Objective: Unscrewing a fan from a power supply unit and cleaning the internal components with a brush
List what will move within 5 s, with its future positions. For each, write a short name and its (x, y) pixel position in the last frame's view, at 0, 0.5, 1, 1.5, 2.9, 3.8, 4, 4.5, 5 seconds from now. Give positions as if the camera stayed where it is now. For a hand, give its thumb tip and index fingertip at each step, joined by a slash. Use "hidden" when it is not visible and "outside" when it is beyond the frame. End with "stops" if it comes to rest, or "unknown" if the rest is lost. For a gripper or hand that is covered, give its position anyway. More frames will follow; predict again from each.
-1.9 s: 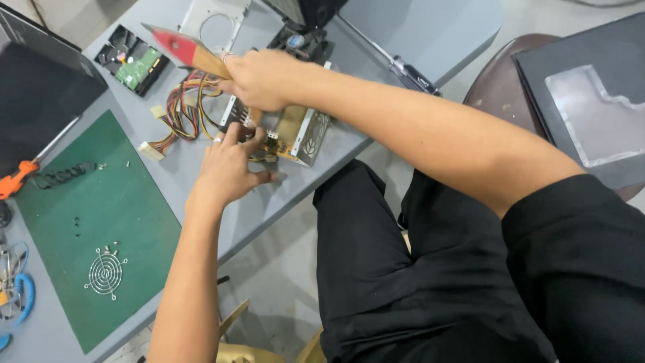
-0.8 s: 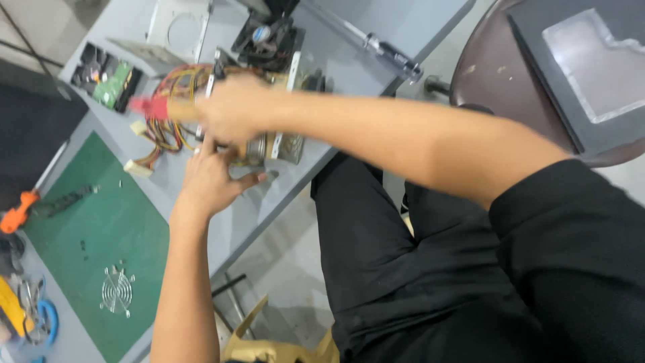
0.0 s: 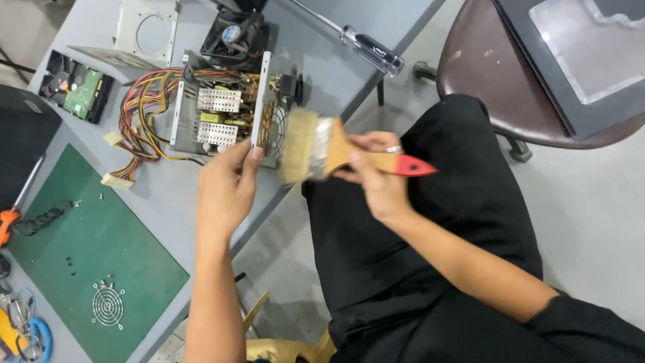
wooden paintbrush with red handle tip: (348, 153) (337, 157) (338, 157) (342, 143) (327, 175) (351, 165) (324, 157) (338, 143) (332, 140)
left hand: (255, 154)/(255, 142) (256, 150)/(262, 151) (253, 148)/(257, 150) (255, 146)/(258, 149) (255, 147)/(259, 148) (265, 147)/(269, 144) stops
right hand: (354, 150)/(365, 141) (336, 156)/(333, 150) (337, 158)/(335, 153) (339, 143)/(339, 143) (330, 162)/(332, 159) (358, 146)/(361, 143) (339, 152)/(344, 146) (343, 148)/(347, 145) (323, 138)/(323, 125)

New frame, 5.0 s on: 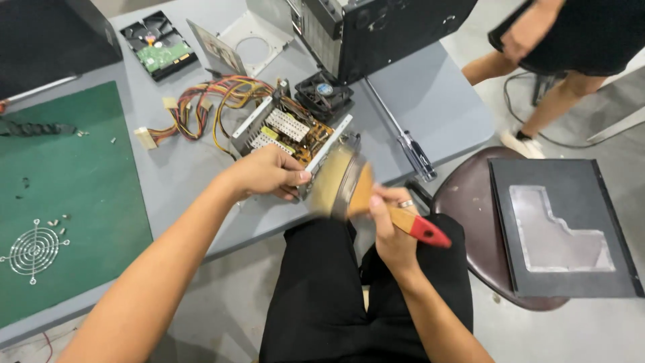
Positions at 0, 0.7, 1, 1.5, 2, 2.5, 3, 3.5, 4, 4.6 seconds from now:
wooden paintbrush with red handle tip: (375, 202) (373, 194) (362, 206) (424, 149) (272, 156) (284, 131) (242, 124) (241, 128) (277, 111) (286, 126)
open power supply unit with cables: (290, 136) (293, 135) (292, 133) (282, 146) (271, 146) (262, 148) (275, 145) (284, 144) stops
left hand: (308, 178)/(308, 177) (311, 176)/(311, 176) (308, 177)/(309, 177) (239, 153)/(231, 136) (238, 159)/(230, 137) (219, 160)/(218, 139) (229, 172)/(226, 140) (228, 180)/(230, 142) (194, 163)/(221, 143) (221, 157)/(232, 145)
right hand: (371, 196)/(372, 186) (372, 207)/(380, 207) (360, 215)/(362, 210) (412, 148)/(409, 137) (262, 159)/(271, 155) (274, 134)/(276, 123) (231, 121)/(244, 113) (228, 126)/(241, 123) (289, 96)/(294, 91) (276, 131)/(295, 125)

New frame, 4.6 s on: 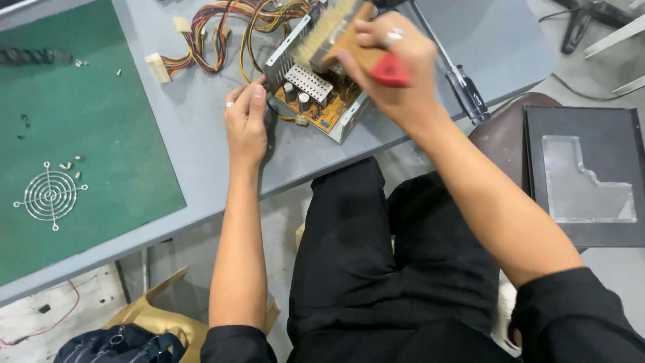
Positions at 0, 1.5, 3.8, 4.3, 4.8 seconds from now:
wooden paintbrush with red handle tip: (351, 45) (314, 68) hidden hidden (434, 92)
open power supply unit with cables: (324, 81) (321, 87) (358, 53) (363, 56) (354, 62)
left hand: (259, 90)/(266, 78) (255, 91)/(263, 79) (301, 76)/(303, 8) (300, 75)/(302, 16) (296, 77)/(300, 16)
right hand: (338, 52)/(362, 45) (304, 55)/(326, 68) unknown

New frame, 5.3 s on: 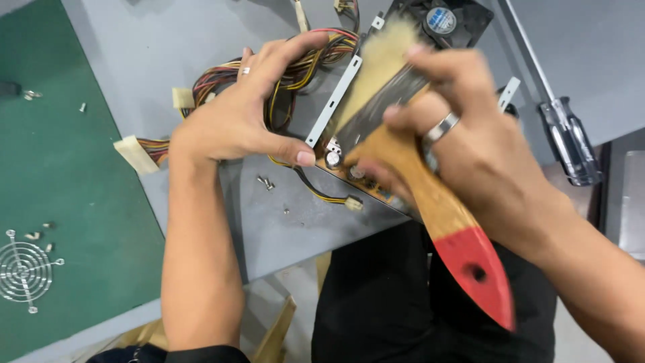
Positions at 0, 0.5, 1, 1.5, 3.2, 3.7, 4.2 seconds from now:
wooden paintbrush with red handle tip: (411, 161) (401, 173) (401, 179) (505, 192) (435, 219) (606, 184) outside
open power supply unit with cables: (398, 126) (397, 135) (398, 137) (391, 148) (383, 155) (390, 150) (390, 149)
left hand: (317, 166)/(330, 39) (317, 169)/(326, 44) (317, 166)/(324, 47) (314, 166)/(321, 52) (312, 165)/(322, 65) (306, 162)/(315, 56) (316, 174)/(330, 50)
right hand: (388, 147)/(411, 85) (357, 161)/(396, 130) (350, 166)/(388, 136) (452, 176)/(497, 139) (366, 193)/(402, 158) unknown

